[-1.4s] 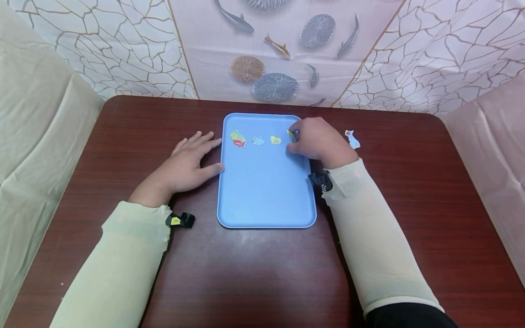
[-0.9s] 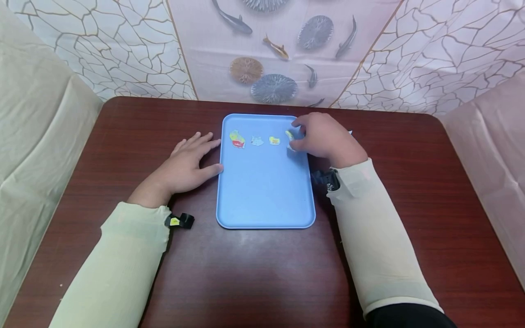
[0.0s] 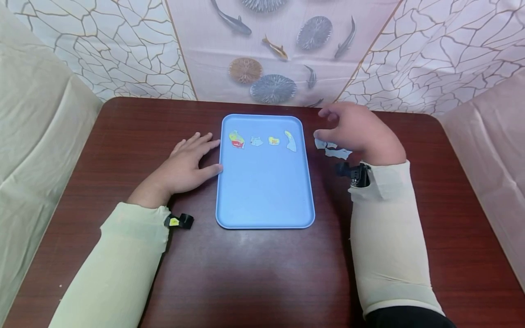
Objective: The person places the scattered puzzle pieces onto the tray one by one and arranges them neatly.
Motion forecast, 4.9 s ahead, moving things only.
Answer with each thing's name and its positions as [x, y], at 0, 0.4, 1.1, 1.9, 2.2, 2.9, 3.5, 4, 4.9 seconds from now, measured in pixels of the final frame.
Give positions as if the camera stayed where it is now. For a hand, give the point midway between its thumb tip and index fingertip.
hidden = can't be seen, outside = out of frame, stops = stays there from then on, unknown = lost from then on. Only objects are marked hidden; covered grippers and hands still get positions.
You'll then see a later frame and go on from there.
light blue puzzle piece with red spot: [351, 141] [351, 141] [350, 141] [346, 137] [345, 133] [334, 111] [293, 123] [270, 131] [242, 152]
right hand: [321, 126] [343, 122] [353, 131] [350, 135] [349, 133] [337, 116] [295, 124] [273, 132] [245, 154]

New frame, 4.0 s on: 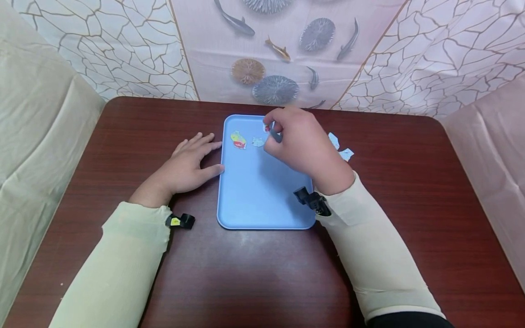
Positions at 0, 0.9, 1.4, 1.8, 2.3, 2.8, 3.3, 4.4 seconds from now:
light blue puzzle piece with red spot: [272, 132] [244, 153] [242, 158] [242, 159] [243, 159] [243, 160] [246, 164] [246, 164]
right hand: [275, 133] [246, 155] [245, 160] [245, 161] [245, 160] [245, 160] [252, 152] [320, 139]

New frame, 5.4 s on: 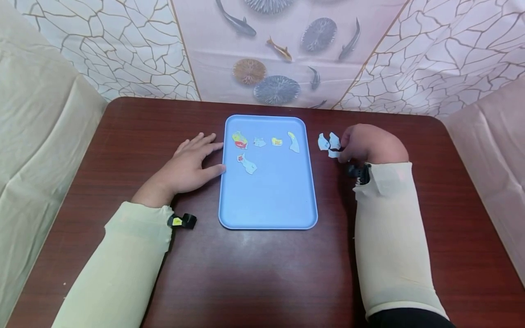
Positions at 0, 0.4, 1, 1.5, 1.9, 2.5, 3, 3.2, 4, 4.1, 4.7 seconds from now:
long light blue puzzle piece: [336, 154] [335, 155] [332, 155] [328, 153] [325, 151] [316, 140] [291, 140] [280, 144] [260, 152] [258, 156] [258, 157]
right hand: [348, 158] [348, 158] [346, 159] [341, 160] [338, 160] [330, 151] [303, 147] [290, 148] [269, 157] [268, 161] [267, 163]

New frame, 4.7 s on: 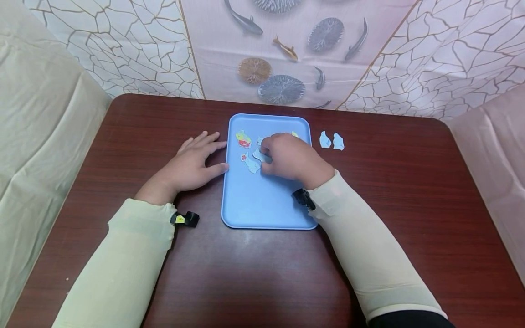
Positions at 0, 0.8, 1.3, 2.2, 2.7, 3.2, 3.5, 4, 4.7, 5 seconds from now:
jagged light blue puzzle piece: [339, 141] [339, 141] [339, 141] [338, 138] [337, 136] [337, 138] [335, 140] [334, 134] [314, 135] [306, 140]
right hand: [270, 162] [270, 163] [280, 149] [328, 136] [340, 144] [341, 145] [340, 147] [338, 141] [318, 138] [309, 142]

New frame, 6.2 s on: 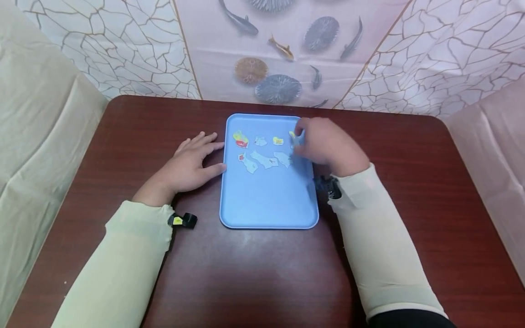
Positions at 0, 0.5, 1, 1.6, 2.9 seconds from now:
small pointed light blue puzzle piece: hidden [321, 136] [319, 137] [318, 135] [293, 154]
right hand: [302, 143] [325, 135] [324, 139] [321, 137] [300, 160]

